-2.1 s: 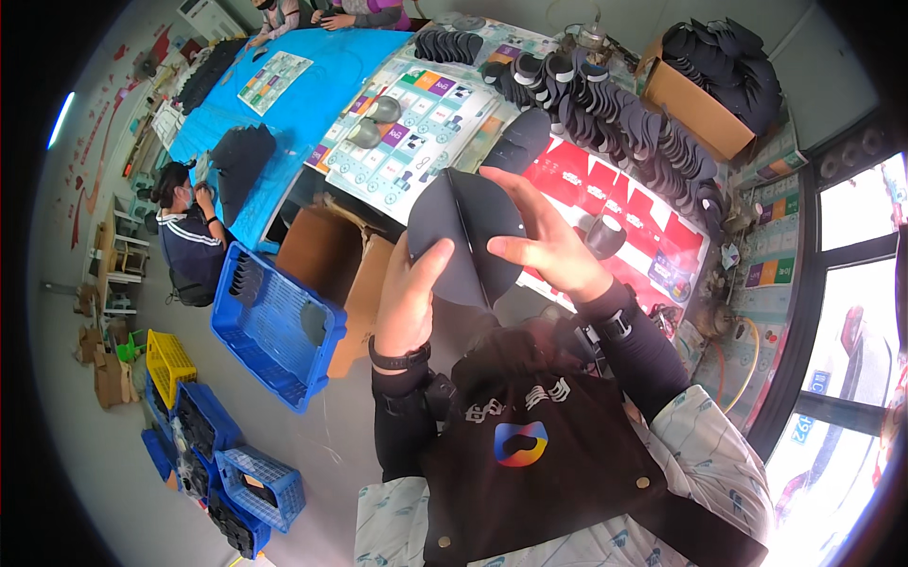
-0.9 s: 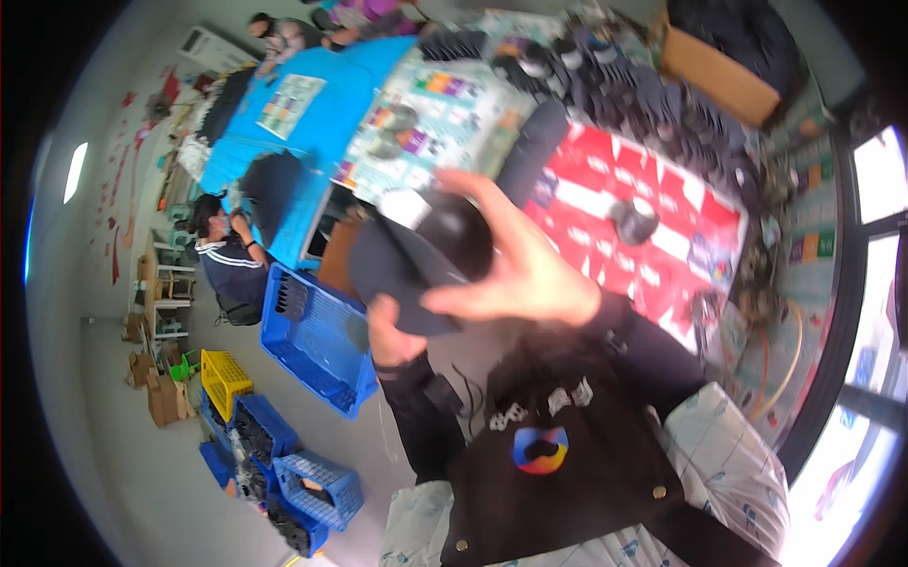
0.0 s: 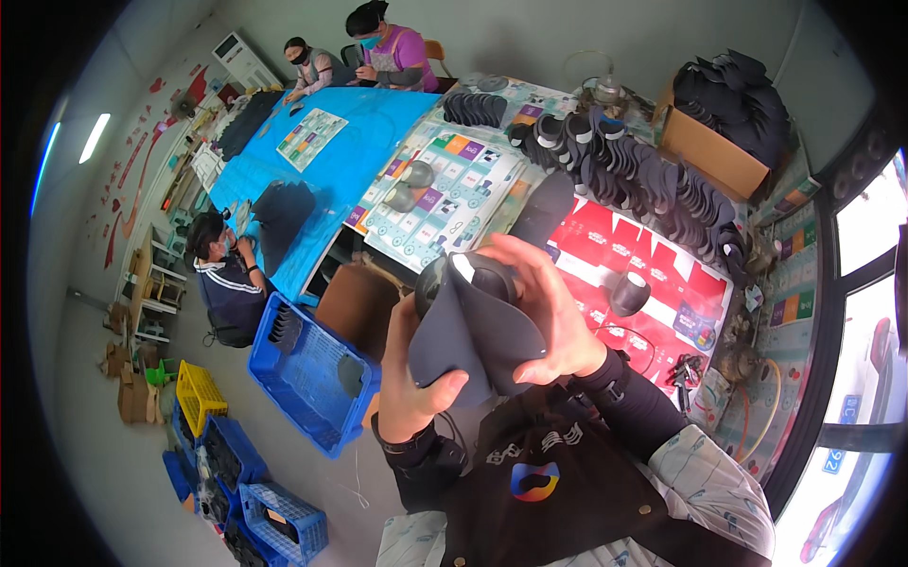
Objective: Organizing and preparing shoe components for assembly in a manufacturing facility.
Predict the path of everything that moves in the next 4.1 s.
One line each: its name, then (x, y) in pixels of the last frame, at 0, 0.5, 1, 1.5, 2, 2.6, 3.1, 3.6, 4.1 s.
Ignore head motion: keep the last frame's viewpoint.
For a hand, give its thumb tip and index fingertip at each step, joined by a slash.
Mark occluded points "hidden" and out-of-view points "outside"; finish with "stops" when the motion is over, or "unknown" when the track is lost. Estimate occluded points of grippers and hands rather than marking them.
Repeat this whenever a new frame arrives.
bundle of dark shoe heel pieces: (472, 320) (469, 321) (460, 288) (442, 285) (746, 116) (528, 263) (532, 259) (699, 145) (759, 77)
left hand: (461, 375)/(432, 293) (456, 365)/(434, 296) (432, 292)/(444, 270) (390, 300)/(418, 293) (419, 293)/(439, 279) (496, 286)/(501, 251) (562, 288)/(500, 246) (526, 222)/(527, 206) (450, 298)/(453, 298)
right hand: (514, 388)/(496, 234) (506, 375)/(492, 231) (475, 299)/(485, 226) (433, 318)/(485, 241) (723, 101)/(735, 103) (527, 299)/(581, 222) (561, 301)/(567, 255) (735, 150)/(713, 127) (771, 75)/(770, 90)

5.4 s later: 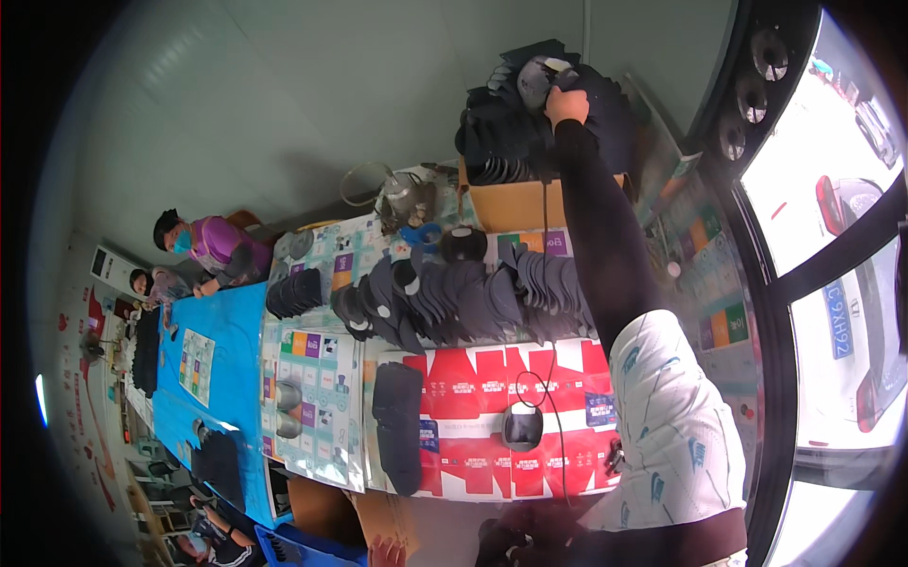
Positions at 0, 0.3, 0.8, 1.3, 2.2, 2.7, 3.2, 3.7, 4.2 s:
left hand: (372, 552)/(378, 539) (373, 553)/(379, 537) (394, 544)/(400, 533) (491, 541)/(488, 522) (438, 557)/(435, 544) outside outside outside outside
right hand: (552, 87)/(574, 95) (548, 90)/(573, 102) (704, 224)/(678, 192) unknown

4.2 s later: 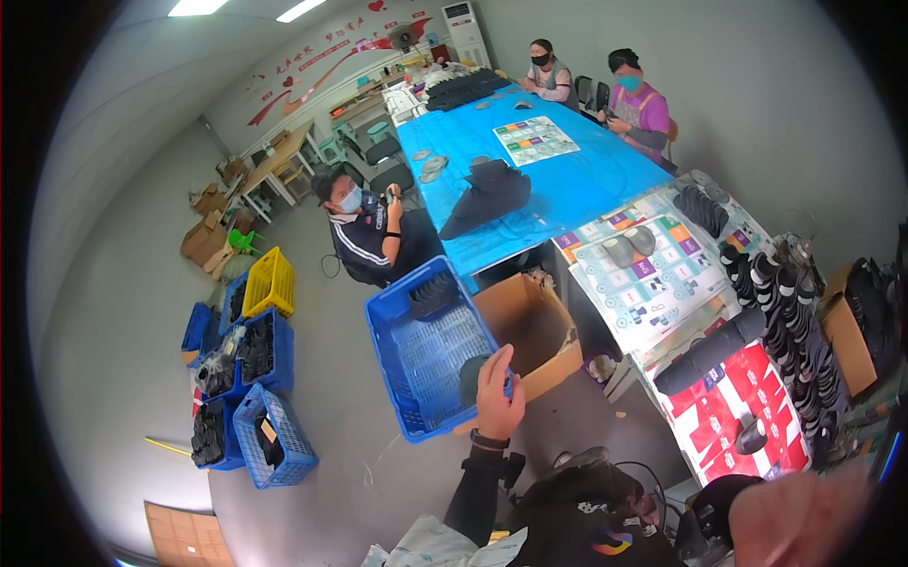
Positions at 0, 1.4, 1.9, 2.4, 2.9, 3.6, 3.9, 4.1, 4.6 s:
left hand: (513, 376)/(508, 348) (601, 417)/(604, 400) (570, 402)/(570, 375) (597, 417)/(601, 392) (576, 402)/(581, 382) (507, 529)/(439, 522) (506, 470)/(499, 370) (614, 368)/(647, 371) (662, 415)/(668, 410)

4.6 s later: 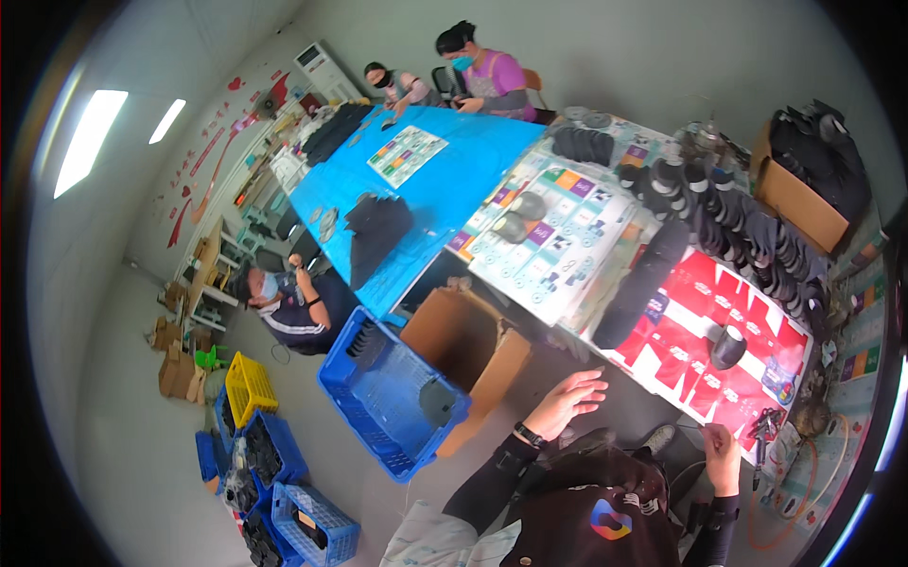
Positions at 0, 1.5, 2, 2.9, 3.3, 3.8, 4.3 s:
left hand: (588, 387)/(599, 375) (772, 405)/(775, 390) (756, 424)/(752, 442) (751, 431)/(749, 427) (751, 429)/(752, 423) (762, 424)/(764, 413) (766, 419)/(768, 407)
right hand: (707, 434)/(709, 428) (784, 402)/(784, 395) (808, 337)/(818, 328) (836, 308)/(834, 307) (802, 312)/(823, 288) (801, 310)/(816, 280) (809, 308)/(820, 297)

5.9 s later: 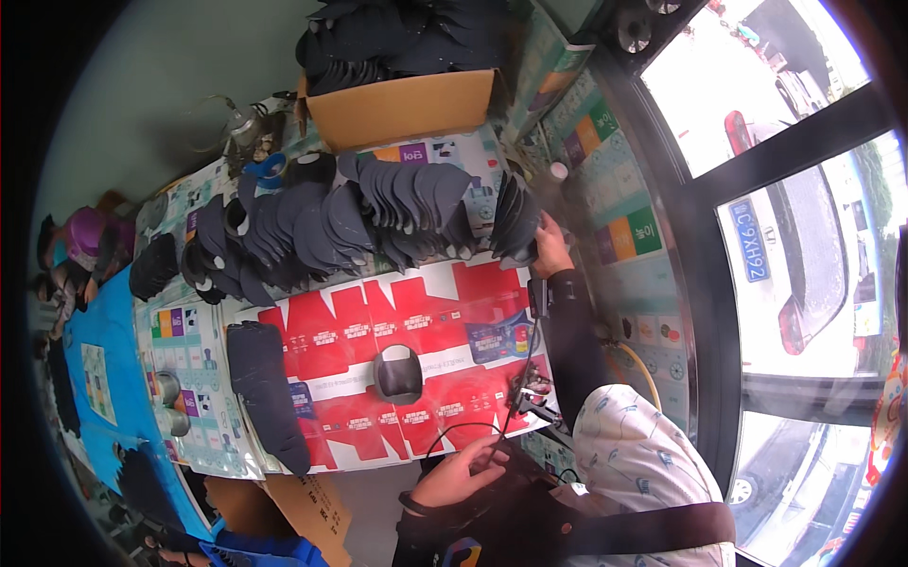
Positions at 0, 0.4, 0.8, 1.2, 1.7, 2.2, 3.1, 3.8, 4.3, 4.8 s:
stack of dark shoe heel pieces with white patch: (516, 220) (491, 209) stops
small stack of glossy black heel pieces: (399, 373) (399, 373) (399, 373) (399, 373) (399, 373) (399, 373) (399, 371) (409, 397) (423, 397) (423, 391)
left hand: (499, 471)/(500, 441) (494, 467)/(486, 435) (480, 493)/(468, 457) (385, 521)/(375, 501) (361, 502)/(358, 491) (355, 479)/(356, 487) (385, 371)/(369, 366) (398, 399)/(385, 387) (411, 399)/(397, 394) (409, 393)/(398, 389)
right hand: (528, 216)/(525, 206) (495, 200)/(515, 184) (505, 251)/(516, 236) (503, 513)/(497, 504) (575, 467)/(575, 459) (557, 414)/(556, 396) (539, 402)/(536, 376) (537, 406)/(542, 387) (428, 409)/(434, 394) (436, 391)/(444, 385)

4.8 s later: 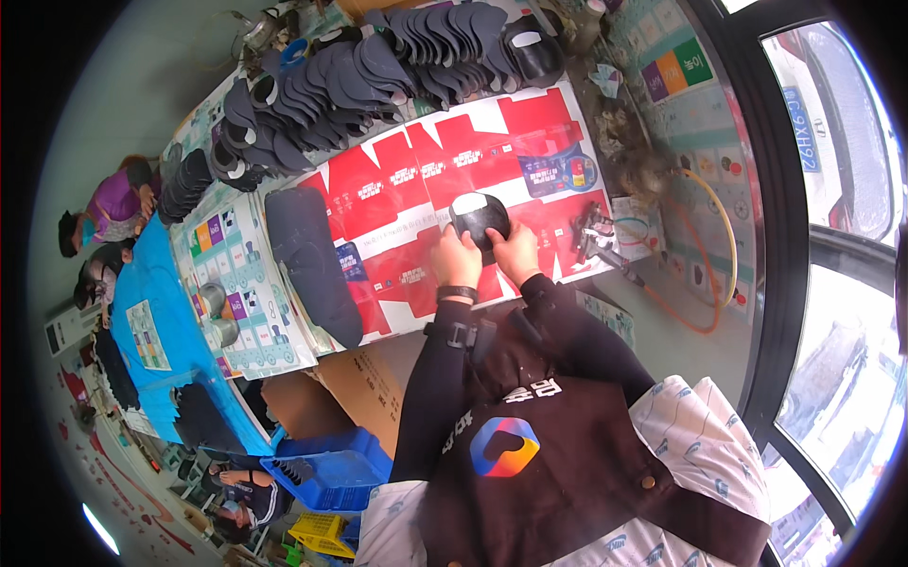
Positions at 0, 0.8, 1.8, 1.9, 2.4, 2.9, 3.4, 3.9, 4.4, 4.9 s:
small stack of glossy black heel pieces: (478, 224) (453, 218) (388, 308) (387, 310) (477, 230) stops
metal spray gun with orange hose: (596, 237) (592, 232) (606, 239) (606, 238) (557, 249) (520, 225) (520, 232) (520, 220) (523, 247) (516, 250)
left hand: (463, 232)/(451, 230) (438, 228)/(439, 220) (384, 280)/(420, 264) (383, 280)/(418, 264) (462, 232)/(447, 225) (461, 233)/(456, 230) stops
right hand: (492, 230)/(500, 224) (604, 257)/(607, 237) (612, 254)/(609, 232) (614, 257)/(609, 235) (566, 269)/(558, 244) (526, 239)/(523, 230) (520, 239)/(518, 230) (522, 231)/(520, 224) (528, 249)/(527, 243) (522, 250)/(520, 246)

